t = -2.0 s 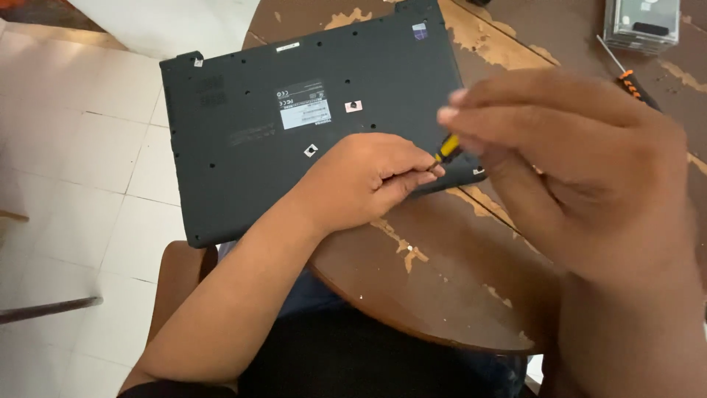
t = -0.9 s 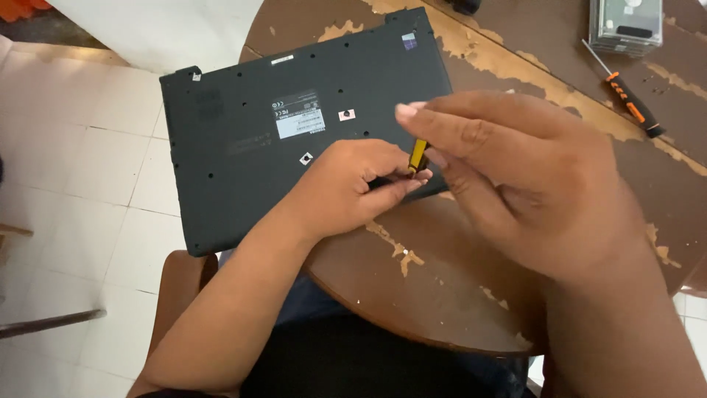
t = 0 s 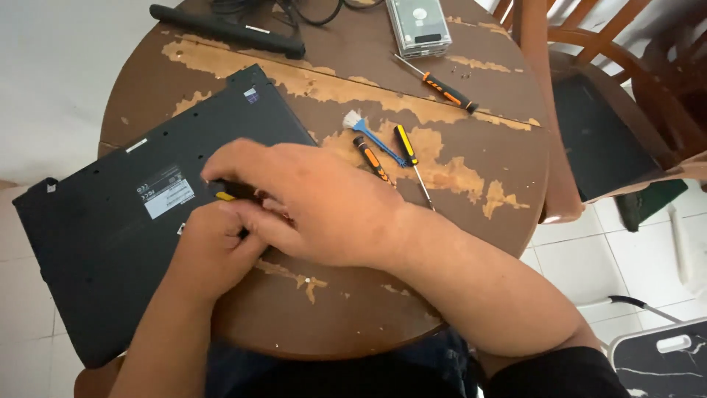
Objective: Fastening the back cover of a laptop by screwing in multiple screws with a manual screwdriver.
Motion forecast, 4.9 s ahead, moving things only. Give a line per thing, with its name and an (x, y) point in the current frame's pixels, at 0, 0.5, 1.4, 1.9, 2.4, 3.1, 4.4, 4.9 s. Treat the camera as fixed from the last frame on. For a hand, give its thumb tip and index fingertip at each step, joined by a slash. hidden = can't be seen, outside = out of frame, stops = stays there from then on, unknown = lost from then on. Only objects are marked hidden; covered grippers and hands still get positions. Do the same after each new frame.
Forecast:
black laptop: (177, 214) (177, 214) (177, 214) (174, 216) (196, 242) (197, 227) (203, 226) (203, 226)
long yellow and black screwdriver: (226, 196) (588, 17) (549, 41) (532, 14) (367, 66) (326, 132) (334, 151) (462, 178)
left hand: (266, 225)/(260, 242) (316, 228)/(282, 158) (311, 225)/(282, 160) (307, 235)/(286, 168) (315, 317)/(316, 245) (183, 254)/(187, 218) (183, 252)/(190, 217) (180, 247)/(189, 216)
right hand: (246, 207)/(217, 178) (646, 1)/outside (592, 32)/(592, 14) outside (389, 25)/(383, 11) (328, 95)/(330, 76) (332, 127)/(342, 128) unknown

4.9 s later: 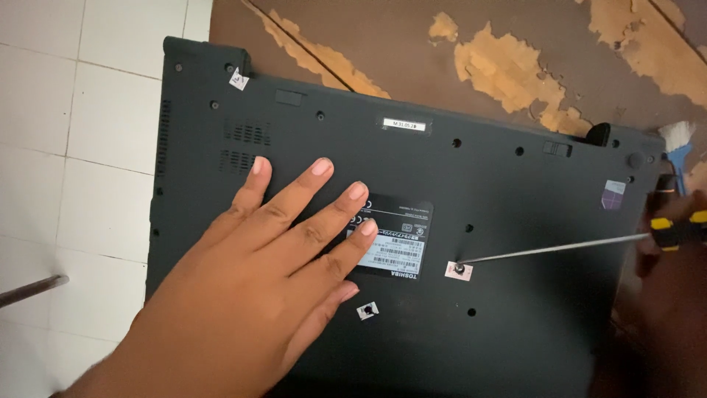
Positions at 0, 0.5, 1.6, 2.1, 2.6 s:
long yellow and black screwdriver: (662, 246) (672, 258) (613, 275) (612, 291) (614, 312)
left hand: (350, 291)/(371, 236) (354, 290)/(372, 236) (441, 346)/(446, 285) (443, 336)/(459, 296) (443, 341)/(459, 295)

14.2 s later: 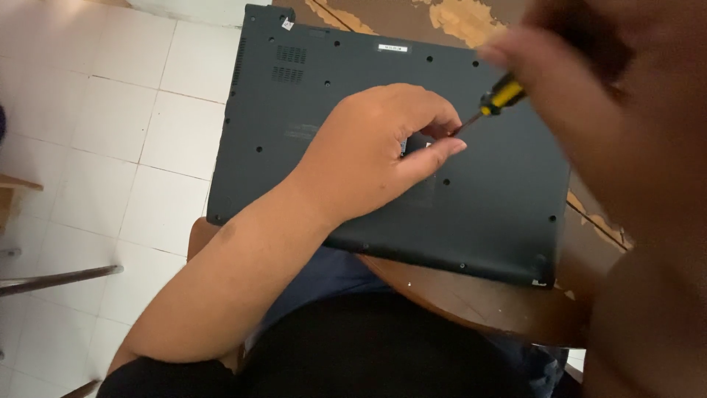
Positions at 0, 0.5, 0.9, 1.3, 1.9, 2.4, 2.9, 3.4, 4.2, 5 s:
long yellow and black screwdriver: hidden hidden hidden (627, 141) (562, 100) outside outside outside (576, 84) (566, 124)
left hand: (455, 141)/(451, 141) (447, 137)/(444, 143) (441, 137)/(444, 145) (482, 181)/(503, 133) (456, 169)/(455, 163) (436, 162)/(444, 99) (436, 163)/(444, 98) (417, 151)/(444, 101) (419, 176)/(435, 98) (430, 221)/(434, 93)

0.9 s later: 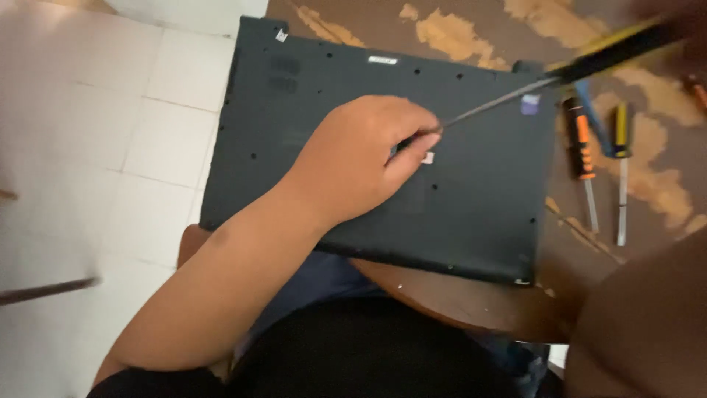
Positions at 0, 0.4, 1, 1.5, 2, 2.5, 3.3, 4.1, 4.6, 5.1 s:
long yellow and black screwdriver: hidden (597, 143) (538, 105) outside outside outside (551, 91) (543, 129) (515, 115) (552, 163)
left hand: (430, 140)/(433, 148) (469, 180)/(487, 136) (445, 170)/(443, 164) (425, 165)/(431, 104) (425, 166)/(431, 104) (407, 154)/(432, 107) (409, 177)/(423, 104) (420, 220)/(422, 99) (418, 213)/(421, 98) (414, 206)/(426, 126)

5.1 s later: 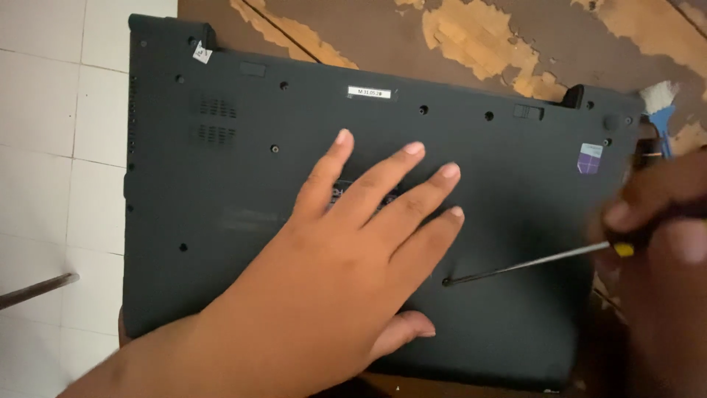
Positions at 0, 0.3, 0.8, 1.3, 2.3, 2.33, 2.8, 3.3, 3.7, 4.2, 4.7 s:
long yellow and black screwdriver: (619, 244) (624, 303) (597, 342) (593, 359) (567, 382) (569, 379) (581, 370) (565, 381) (530, 385) (519, 360) (536, 352)
left hand: (428, 331)/(451, 221) (429, 330)/(446, 233) (427, 339)/(446, 241) (425, 337)/(439, 243) (426, 335)/(450, 255) (428, 336)/(453, 257) (424, 334)/(449, 258) (423, 326)/(438, 266) (453, 310)/(472, 318) (478, 334)/(494, 328) (492, 353)/(488, 327)
right hand: (649, 243)/(624, 226) (685, 310)/(630, 273) (623, 325)/(597, 316) (615, 358)/(599, 325) (592, 387)/outside (592, 384)/outside (610, 378)/(673, 347) (590, 389)/outside outside (649, 373)/(655, 348) (610, 388)/(678, 330)

